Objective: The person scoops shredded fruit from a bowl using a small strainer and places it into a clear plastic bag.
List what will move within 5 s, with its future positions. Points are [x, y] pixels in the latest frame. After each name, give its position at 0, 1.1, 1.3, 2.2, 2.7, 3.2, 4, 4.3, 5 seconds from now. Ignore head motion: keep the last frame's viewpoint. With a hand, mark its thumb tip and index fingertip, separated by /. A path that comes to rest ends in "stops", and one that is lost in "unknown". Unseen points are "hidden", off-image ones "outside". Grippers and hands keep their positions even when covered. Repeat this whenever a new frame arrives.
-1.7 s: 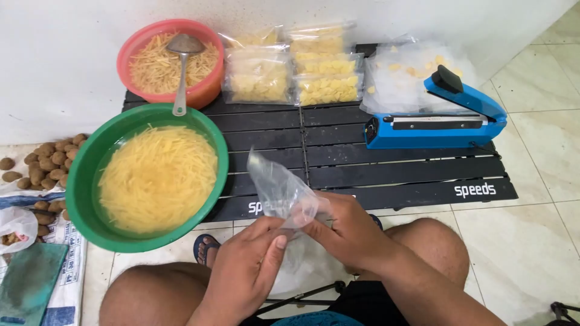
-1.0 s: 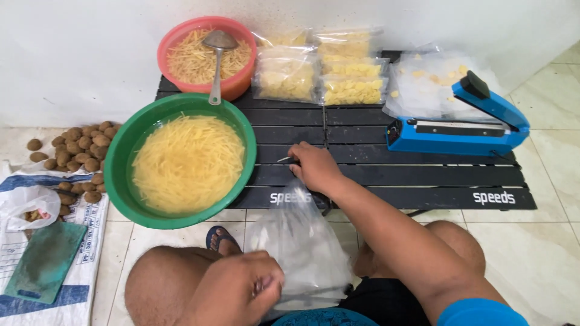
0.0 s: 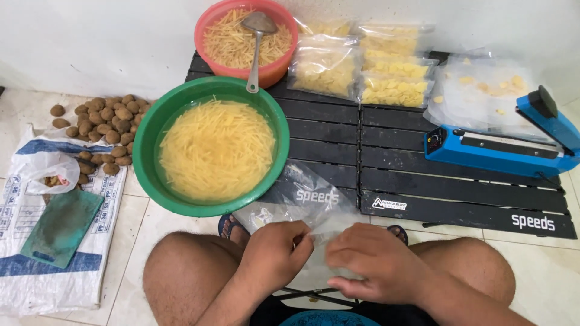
clear plastic bag: [297, 206] [349, 260] [338, 267] [351, 256] [363, 255] [357, 255] [317, 248] [309, 242] [321, 257]
left hand: [307, 243]/[304, 244] [357, 273]/[349, 271] [346, 306]/[347, 233] [302, 242]/[311, 242] [295, 237]/[309, 238] [288, 239]/[301, 210] [310, 250]/[315, 231] [292, 236]/[302, 234] [289, 259]/[311, 248]
right hand: [331, 282]/[331, 264] [354, 316]/[354, 294] [361, 309]/[336, 288] [378, 324]/[338, 260] [404, 254]/[366, 252] [398, 291]/[353, 275] [362, 283]/[345, 269] [352, 268]/[346, 264] [355, 264]/[342, 265]

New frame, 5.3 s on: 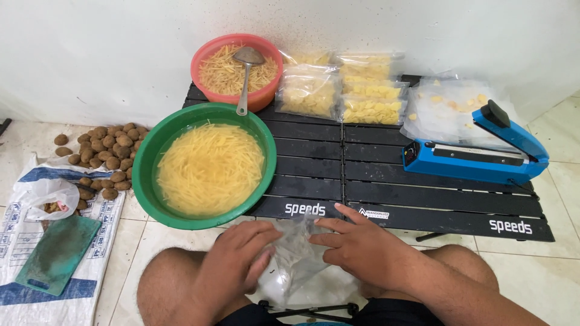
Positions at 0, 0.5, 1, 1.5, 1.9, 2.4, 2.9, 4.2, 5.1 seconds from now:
clear plastic bag: [292, 258] [298, 249] [287, 267] [282, 253] [279, 242] [281, 248] [236, 253] [335, 252] [389, 191]
small metal strainer: [247, 68] [247, 68] [247, 68] [247, 68] [247, 68] [247, 56] [263, 57] [232, 142] [232, 142]
left hand: [271, 255]/[279, 237] [296, 297]/[278, 230] [291, 263]/[292, 246] [260, 248]/[275, 241] [257, 242]/[271, 238] [255, 248]/[271, 241] [213, 233]/[225, 229] [309, 217]/[334, 230] [316, 209]/[321, 181]
right hand: [337, 263]/[337, 264] [319, 253]/[316, 248] [312, 272]/[294, 266] [314, 269]/[302, 262] [258, 135]/[258, 131] [253, 90]/[258, 85] [287, 112]/[286, 93] [355, 215]/[344, 209] [430, 195]/[427, 195]

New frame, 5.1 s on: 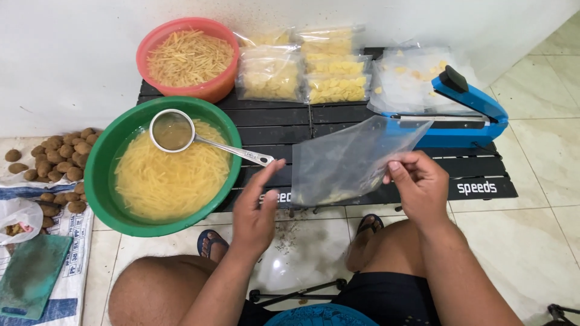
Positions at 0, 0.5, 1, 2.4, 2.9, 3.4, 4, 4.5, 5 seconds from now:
clear plastic bag: [353, 163] [384, 149] [418, 144] [333, 151] [382, 148] [407, 143] [411, 143] [404, 156] [362, 166]
left hand: [274, 191]/[278, 162] [333, 161]/[342, 150] [365, 151]/[377, 140] [286, 177]/[290, 174] [329, 180]/[330, 174] [350, 172]/[353, 168] [348, 172]/[345, 172] [343, 181]/[340, 180] [302, 182]/[302, 181]
right hand: [393, 162]/[390, 163] [404, 150]/[399, 157] [437, 155]/[436, 156] [375, 156]/[371, 153] [418, 151]/[416, 148] [445, 151]/[443, 148] [445, 150]/[440, 151] [436, 151]/[434, 152] [395, 164]/[393, 163]

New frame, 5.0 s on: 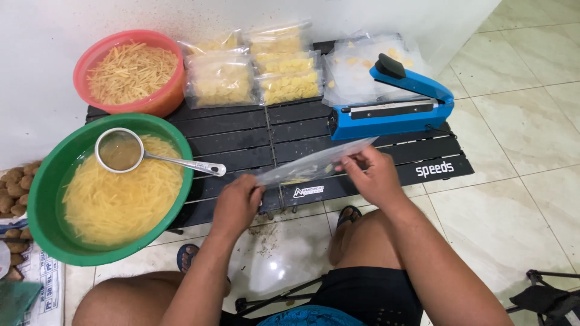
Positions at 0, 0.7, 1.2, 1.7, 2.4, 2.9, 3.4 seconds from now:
clear plastic bag: [315, 165] [341, 143] [360, 138] [366, 150] [370, 164] [356, 138] [361, 147]
left hand: [261, 189]/[261, 188] [303, 172]/[300, 158] [317, 171]/[317, 170] [319, 175]/[319, 174] [323, 178]/[329, 153] [319, 160]/[327, 159] [326, 169]/[325, 164]
right hand: [344, 159]/[343, 159] [370, 144]/[367, 142] [392, 137]/[391, 137] [393, 137]/[393, 141] [395, 145]/[392, 151] [383, 153]/[378, 151] [381, 158]/[379, 155]

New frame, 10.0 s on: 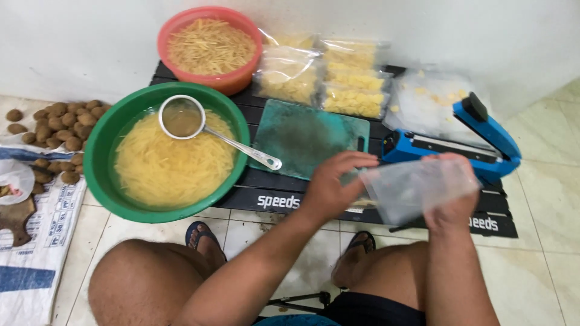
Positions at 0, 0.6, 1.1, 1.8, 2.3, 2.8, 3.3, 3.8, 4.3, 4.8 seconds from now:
clear plastic bag: [417, 188] [371, 170] [374, 168] [407, 161] [435, 166] [441, 184] [405, 178] [335, 213] [354, 254] [301, 281]
teal cutting board: [310, 142] [310, 142] [310, 142] [322, 160] [322, 174] stops
left hand: [369, 180]/[375, 160] [335, 161]/[344, 162] [341, 160]/[349, 159] [340, 217]/[330, 186] [328, 215]/[330, 194] [368, 203]/[359, 167] [369, 183]/[373, 183] [320, 218]/[313, 220] [315, 248]/[296, 227] [295, 273]/[296, 281]
right hand: [447, 165]/[447, 160] [386, 185]/[379, 180] [395, 185]/[390, 182] [433, 172]/[428, 170] [457, 175]/[452, 172] [462, 181]/[459, 179] [413, 191]/[412, 192] [360, 207]/[361, 181] [372, 246]/[383, 250] [306, 283]/[310, 286]

